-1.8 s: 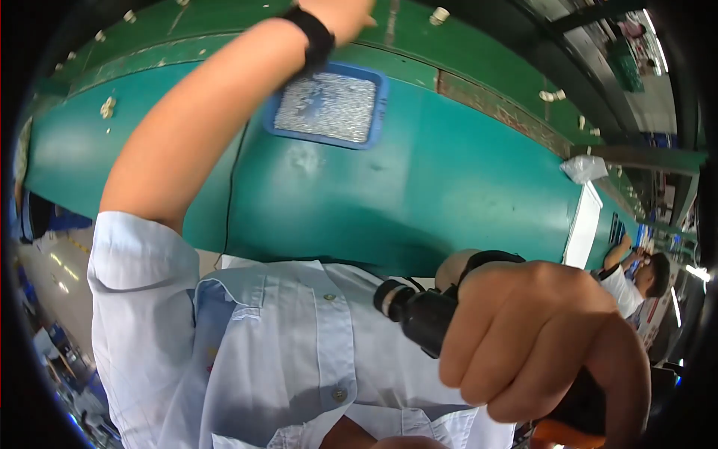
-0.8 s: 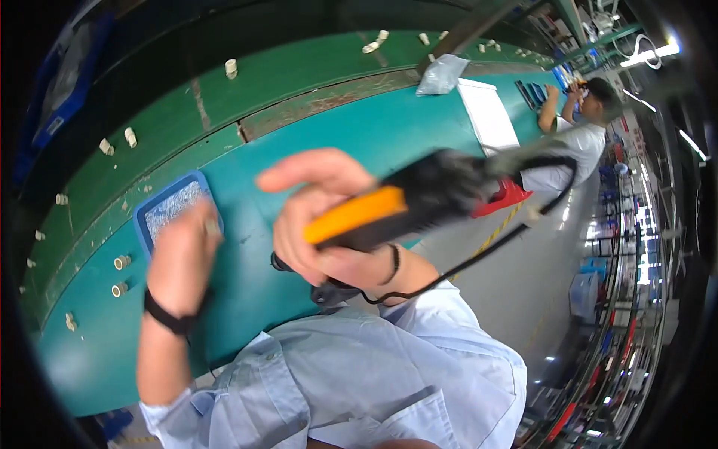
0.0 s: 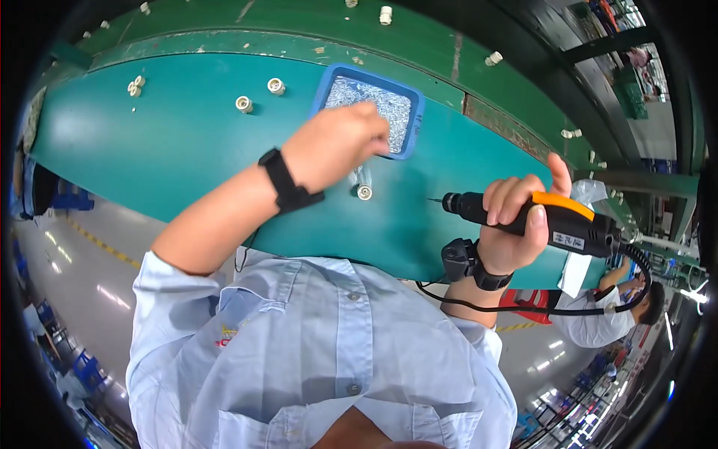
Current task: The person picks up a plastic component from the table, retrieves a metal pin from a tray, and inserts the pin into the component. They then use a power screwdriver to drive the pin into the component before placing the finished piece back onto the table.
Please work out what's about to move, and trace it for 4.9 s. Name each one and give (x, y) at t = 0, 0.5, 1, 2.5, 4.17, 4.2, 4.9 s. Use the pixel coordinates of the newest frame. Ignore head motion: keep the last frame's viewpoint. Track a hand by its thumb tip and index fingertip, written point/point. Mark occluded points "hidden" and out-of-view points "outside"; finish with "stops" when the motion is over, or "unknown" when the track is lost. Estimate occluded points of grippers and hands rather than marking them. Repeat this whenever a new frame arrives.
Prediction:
black and orange power screwdriver: (544, 221) (524, 212) (510, 215) hidden (499, 244) (498, 243) (480, 217)
small metal pin: hidden hidden hidden hidden (387, 204) (386, 204) (365, 187)
left hand: (377, 161)/(377, 141) (379, 125)/(375, 117) (376, 158)/(380, 151) (388, 117)/(378, 114) (380, 210)/(378, 200) (379, 211)/(378, 200) (370, 208)/(377, 192)
right hand: (540, 210)/(550, 148) (532, 205)/(540, 143) (568, 243)/(557, 173) unknown

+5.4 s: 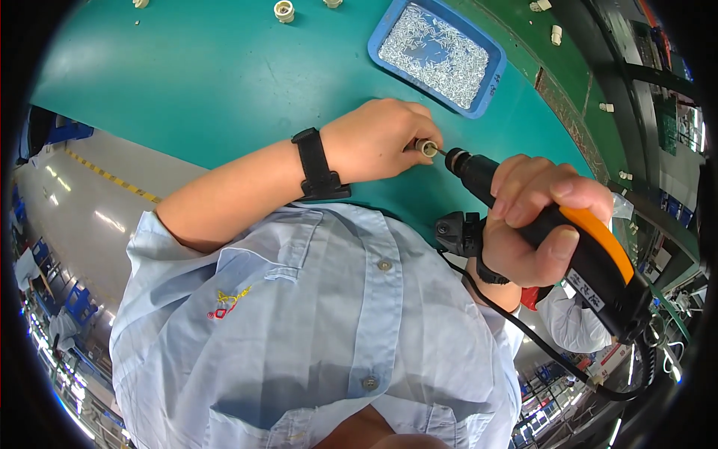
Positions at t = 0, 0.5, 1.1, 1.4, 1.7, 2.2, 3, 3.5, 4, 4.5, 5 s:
black and orange power screwdriver: (555, 233) (550, 218) (583, 263) (586, 259) (593, 266) (576, 293) (571, 247) (558, 211) (547, 202) (599, 236) (617, 234)
cream plastic socket: (427, 148) (429, 151) (423, 146) (423, 146) (423, 146) (424, 146) (427, 146) (425, 146) (425, 148) (443, 143) outside
left hand: (423, 158)/(433, 147) (422, 159)/(432, 147) (441, 82)/(443, 72) (453, 63)/(447, 59) (451, 72)/(457, 74) (430, 177)/(434, 166) (422, 159)/(429, 141) (416, 154)/(432, 141) (416, 158)/(432, 144) (430, 143)/(446, 128) outside
right hand: (570, 272)/(567, 192) (556, 218)/(543, 167) (612, 305)/(619, 246) (615, 299)/(622, 243) (625, 318)/(636, 262) (604, 359)/(621, 304) (599, 297)/(605, 214) (583, 226)/(569, 158) (565, 209)/(550, 157) (607, 250)/(598, 193) (622, 204)/(624, 196)

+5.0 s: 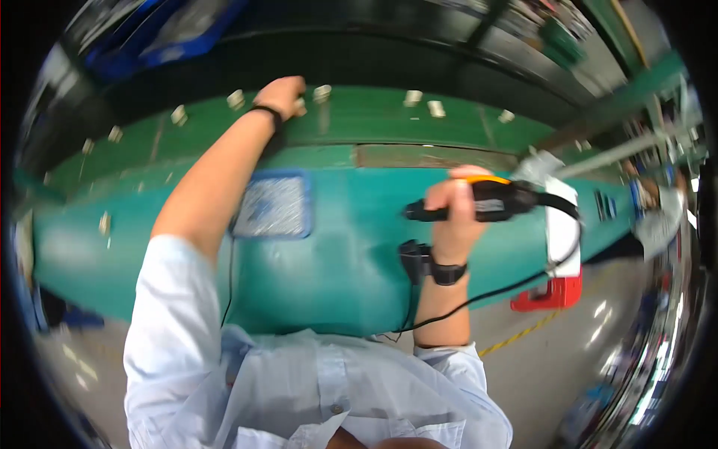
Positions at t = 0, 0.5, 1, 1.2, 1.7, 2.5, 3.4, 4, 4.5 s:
black and orange power screwdriver: (477, 202) (426, 193) (442, 204) (440, 205) (433, 208) (440, 214) (421, 211) (420, 192) (446, 200)
cream plastic socket: (300, 108) (294, 118) (282, 139) stops
cream plastic socket: (322, 93) (242, 127) (133, 201) (145, 220) (154, 227) stops
cream plastic socket: (236, 99) (236, 99) (236, 99) (236, 99) (236, 99) (278, 163) (162, 251) stops
cream plastic socket: (179, 114) (179, 114) (179, 114) (179, 114) (179, 114) (179, 114) (179, 114) (219, 118) hidden
left hand: (297, 109)/(298, 88) (314, 108)/(315, 101) (152, 206)/(149, 196) (159, 224)/(155, 214) (166, 194)/(160, 172) (277, 166)/(280, 157) (172, 216)/(165, 192) (214, 115)/(218, 113) (255, 117)/(254, 101)
right hand: (452, 179)/(452, 170) (394, 192)/(406, 182) (419, 183)/(418, 174) unknown

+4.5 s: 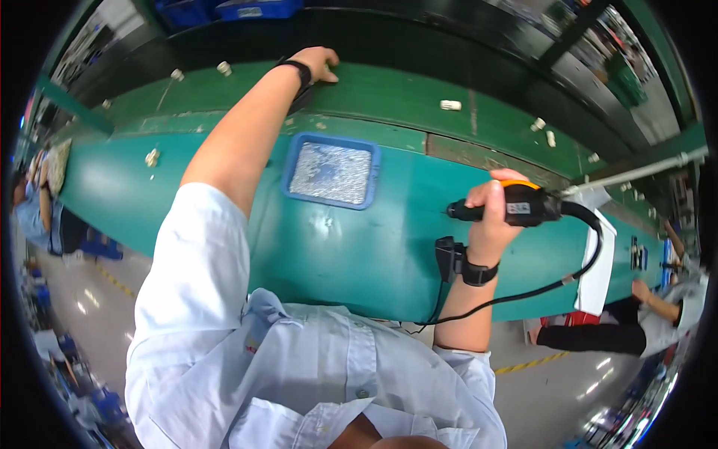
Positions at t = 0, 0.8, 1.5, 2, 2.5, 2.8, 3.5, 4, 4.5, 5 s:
black and orange power screwdriver: (508, 205) (450, 222) (464, 252) (437, 213) (394, 253) (359, 258) (339, 253) (319, 238) (308, 239) (309, 231)
cream plastic socket: hidden hidden (317, 241) (317, 241) (317, 241) (317, 241) (317, 241) (327, 239) (330, 239) (336, 241)
small metal pin: hidden hidden hidden hidden hidden (324, 243) (278, 236) (270, 228) hidden hidden
left hand: (326, 82)/(327, 67) (317, 239)/(321, 230) (320, 170)/(322, 161) (314, 170)/(314, 168) (325, 230)/(326, 223) (318, 249)/(315, 239) (326, 243)/(323, 230) (329, 248)/(330, 236) (328, 248)/(330, 236) (334, 250)/(337, 233)
right hand: (491, 180)/(493, 171) (413, 224)/(426, 215) (425, 246)/(434, 235) (393, 205)/(402, 191) (446, 285)/(426, 219) (402, 317)/(383, 235) (356, 290)/(355, 225) (319, 255)/(333, 206) (302, 240)/(317, 213) (301, 231)/(315, 209)

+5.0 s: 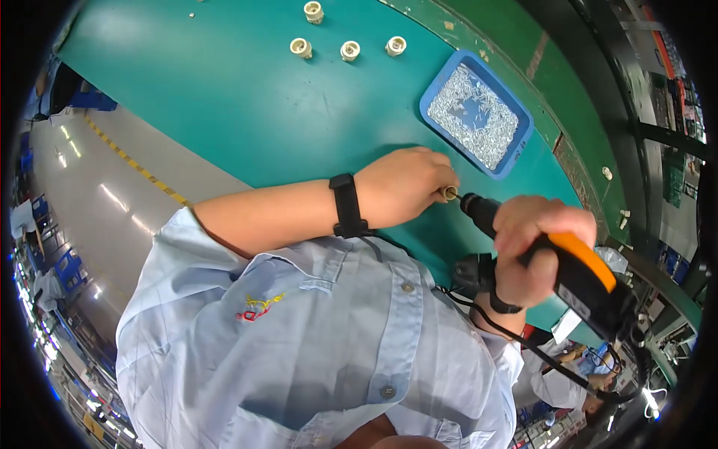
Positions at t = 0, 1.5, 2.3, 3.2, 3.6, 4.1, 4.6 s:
black and orange power screwdriver: (550, 260) (578, 319) (557, 267) (545, 264) (542, 276) (538, 281) (538, 269)
left hand: (438, 199)/(452, 183) (456, 207)/(462, 199) (438, 192)/(453, 180) (438, 196)/(453, 182) unknown
right hand: (558, 269)/(551, 226) (600, 378)/(617, 324) (570, 284)/(572, 222) (564, 303)/(562, 242) (551, 321)/(556, 260) (543, 320)/(547, 267) (542, 297)/(542, 244)

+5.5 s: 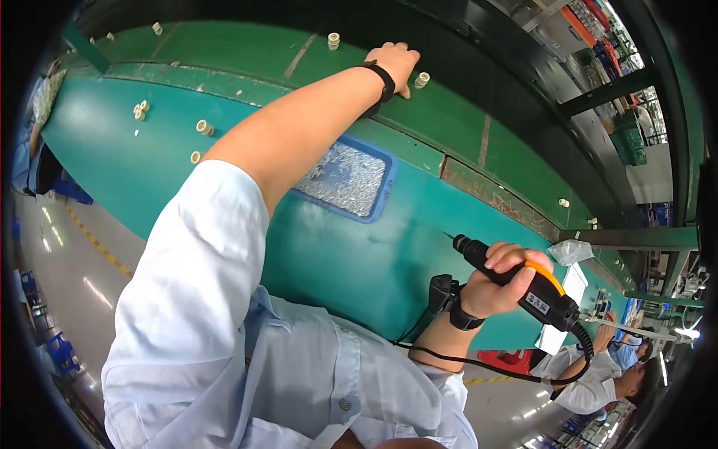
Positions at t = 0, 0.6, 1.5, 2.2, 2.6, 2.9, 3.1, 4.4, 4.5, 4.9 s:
black and orange power screwdriver: (522, 281) (518, 282) (498, 274) (476, 288) (464, 295) (459, 294) (459, 291) (441, 268) (429, 258) (417, 246)
cream plastic socket: (381, 155) (408, 99) stops
cream plastic socket: (422, 80) (422, 80) (422, 80) (422, 80) (422, 80) (422, 80) (422, 80) (366, 245) (367, 244) (372, 246)
small metal pin: hidden hidden hidden hidden (371, 261) (373, 264) (371, 257) (352, 242) (349, 241) hidden
left hand: (402, 74)/(410, 60) (356, 259)/(362, 251) (376, 184)/(382, 180) (365, 251)/(370, 246) (366, 263)/(363, 252) (362, 270)/(365, 257) (360, 274)/(371, 256) (362, 253)/(368, 243) stops
right hand: (532, 274)/(531, 254) (534, 277)/(532, 254) (523, 278)/(515, 248) (526, 322)/(511, 273) (515, 330)/(502, 280) (509, 328)/(495, 278) (501, 317)/(486, 267) (475, 276)/(461, 232) (456, 258)/(446, 221) (414, 231)/(420, 204)

